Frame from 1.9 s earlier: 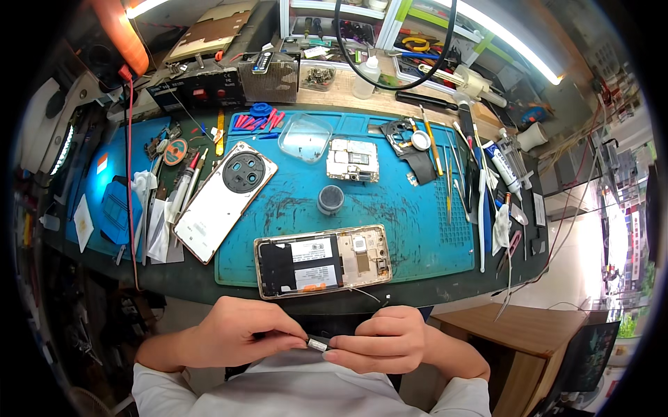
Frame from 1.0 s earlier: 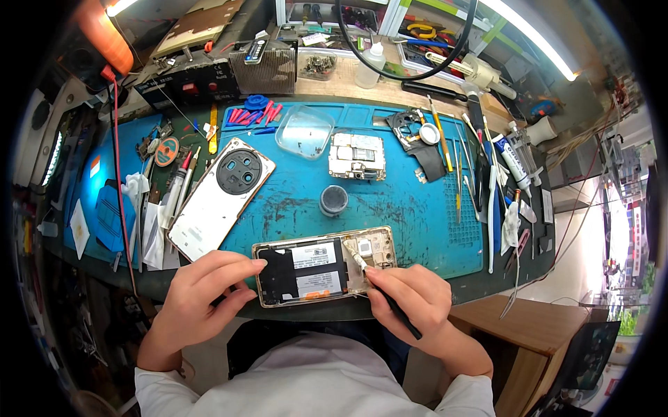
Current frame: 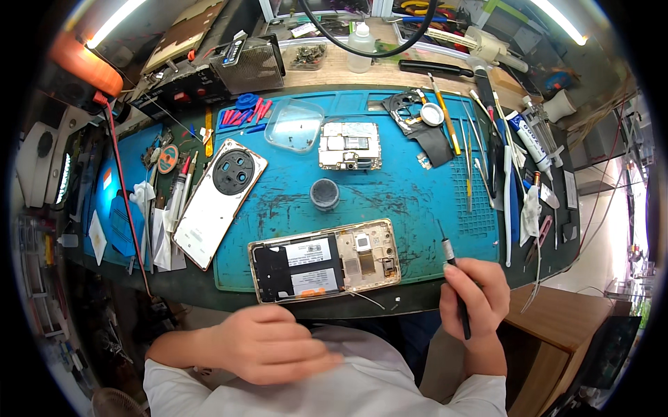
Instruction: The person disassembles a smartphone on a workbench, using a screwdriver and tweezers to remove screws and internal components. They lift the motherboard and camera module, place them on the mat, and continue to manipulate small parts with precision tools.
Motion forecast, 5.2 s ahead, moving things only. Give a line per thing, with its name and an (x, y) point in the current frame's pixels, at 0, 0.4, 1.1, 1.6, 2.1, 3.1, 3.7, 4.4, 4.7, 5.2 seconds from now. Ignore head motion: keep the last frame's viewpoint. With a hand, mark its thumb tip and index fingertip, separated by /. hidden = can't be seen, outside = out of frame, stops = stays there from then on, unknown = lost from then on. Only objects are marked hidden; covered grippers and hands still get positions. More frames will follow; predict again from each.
black-handled blade tool: (456, 284) (424, 319) (400, 318) (390, 322) (383, 327) (375, 326) (391, 322) (406, 328) (391, 323) (385, 315)
left hand: (321, 370)/(336, 350) (321, 305)/(341, 273) (321, 303)/(337, 277) (320, 304)/(336, 277) (319, 302)/(334, 276) (316, 301)/(335, 277) (322, 303)/(335, 275) (301, 371)/(314, 360) (322, 338)/(333, 309) (328, 309)/(342, 272)
right hand: (444, 281)/(446, 269) (416, 321)/(414, 306) (396, 318)/(387, 306) (385, 323)/(381, 308) (380, 326)/(376, 311) (370, 324)/(369, 305) (377, 325)/(379, 307) (400, 328)/(395, 318) (389, 320)/(382, 307) (379, 313)/(375, 297)

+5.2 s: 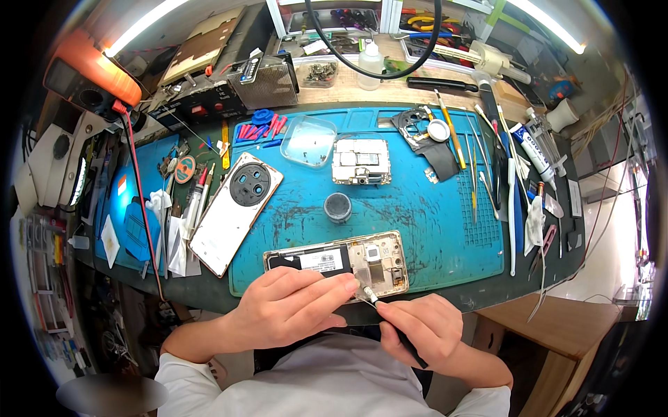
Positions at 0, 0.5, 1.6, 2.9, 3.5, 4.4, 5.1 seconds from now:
black-handled blade tool: (392, 322) (376, 356) (398, 329) (392, 324) (423, 325) (505, 236) (509, 219)
left hand: (338, 316)/(352, 280) (333, 352)/(332, 324) (341, 315)/(353, 281) (337, 315)/(353, 286) (334, 313)/(344, 291) (324, 370)/(333, 367) (305, 333)/(314, 315)
right hand: (387, 320)/(383, 305) (388, 355)/(378, 355) (397, 330)/(390, 319) (388, 320)/(384, 304) (415, 328)/(413, 312) (512, 246)/(506, 223) (441, 186)/(443, 168)

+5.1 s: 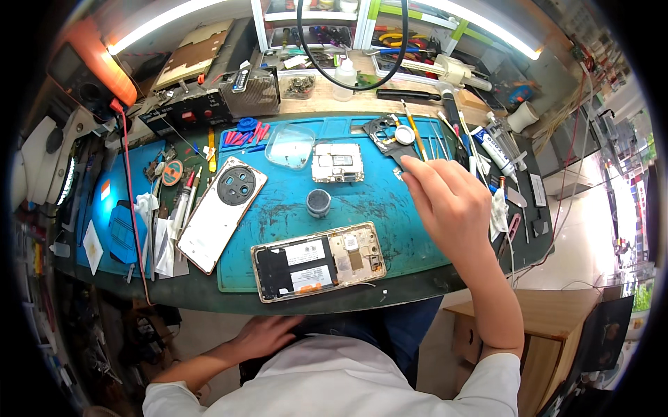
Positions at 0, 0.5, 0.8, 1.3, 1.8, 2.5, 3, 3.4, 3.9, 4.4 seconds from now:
opened phone frame with battery: (318, 262) (318, 262) (318, 262) (318, 262) (317, 266) (317, 268) (312, 223) (313, 210) stops
phone motherboard: (338, 163) (338, 163) (335, 162) (355, 149) (367, 241) (419, 162) (397, 61) (372, 115) (341, 146) (326, 168)
left hand: (288, 336)/(295, 318) (278, 343)/(288, 321) (272, 380)/(299, 344) (301, 309)/(298, 239) (307, 303)/(305, 236) (313, 291)/(311, 235) (306, 240)/(314, 209) (308, 230)/(312, 194) stops
right hand: (408, 182)/(409, 165) (368, 188)/(368, 178) (373, 193)/(364, 177) (386, 178)/(384, 167) (399, 258)/(410, 272) (444, 193)/(461, 194) (446, 90)/(462, 86) (412, 121)/(422, 118) (386, 141)/(385, 130) (367, 158)/(364, 148)

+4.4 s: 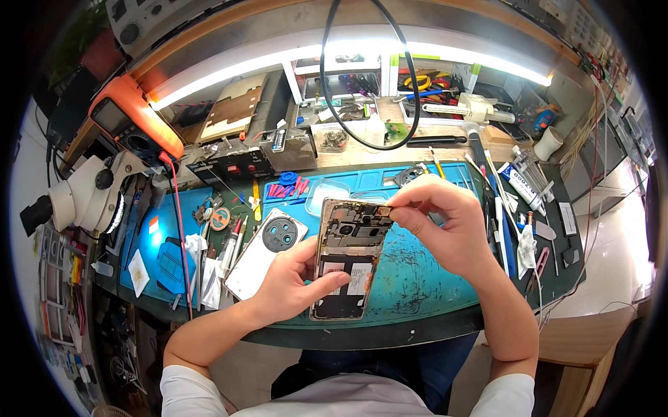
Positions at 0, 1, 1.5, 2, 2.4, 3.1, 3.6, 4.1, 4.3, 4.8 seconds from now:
phone motherboard: (358, 224) (357, 215) (344, 224) (343, 225) (359, 214) (357, 222) (356, 226) stops
left hand: (345, 277)/(349, 246) (344, 270)/(334, 221) (345, 265)/(348, 253) (334, 258)/(342, 256) (338, 265)/(335, 253) (338, 268)/(306, 203) (338, 267)/(305, 201) (338, 268)/(312, 205) (339, 269)/(320, 210) (333, 256)/(331, 219)
right hand: (394, 214)/(391, 205) (395, 211)/(393, 203) (378, 233)/(383, 227) (380, 232)/(384, 225) (395, 212)/(398, 206) (389, 214)/(387, 206) (387, 215)/(385, 207) (386, 216)/(383, 209) (386, 217)/(385, 209) (382, 220)/(385, 209)

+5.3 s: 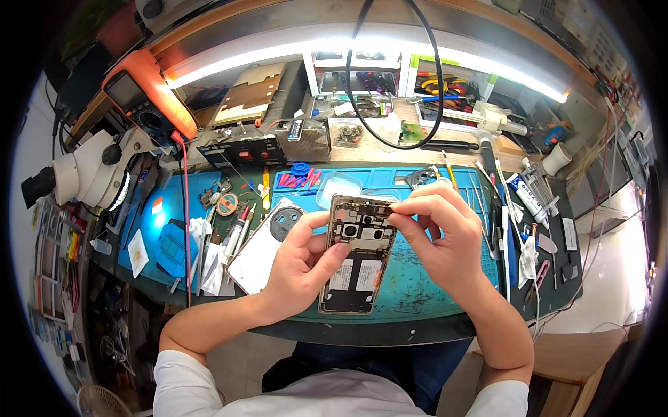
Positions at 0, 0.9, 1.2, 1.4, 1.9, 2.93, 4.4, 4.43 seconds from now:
right hand: (394, 219)/(398, 211) (403, 222)/(398, 212) (392, 226)/(395, 214) (389, 229)/(396, 217) (387, 231)/(384, 203) (385, 230)/(382, 205) (362, 243)/(373, 189) (361, 243)/(373, 188)

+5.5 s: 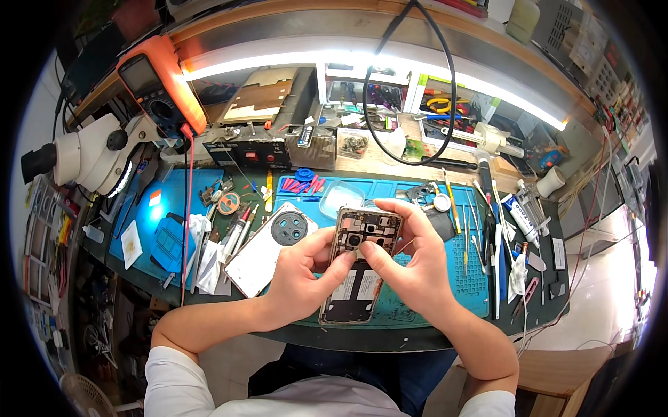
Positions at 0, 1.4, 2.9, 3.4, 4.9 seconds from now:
opened phone frame with battery: (358, 267) (349, 262) (389, 301) (376, 307) (376, 307)
phone motherboard: (367, 235) (360, 228) (412, 301) (408, 307) (408, 307)
small jar of grey paste: hidden hidden (355, 256) (355, 256) (363, 244)
round white jar lid: (441, 202) (441, 202) (441, 202) (441, 202) (391, 236)
left hand: (350, 258)/(353, 231) (342, 244)/(349, 219) (396, 290)/(403, 270) (355, 264)/(354, 230) (371, 255)/(366, 200)
right hand: (365, 249)/(376, 204) (388, 233)/(376, 222) (449, 250)/(457, 209) (437, 193)/(438, 173) (385, 246)/(382, 211)

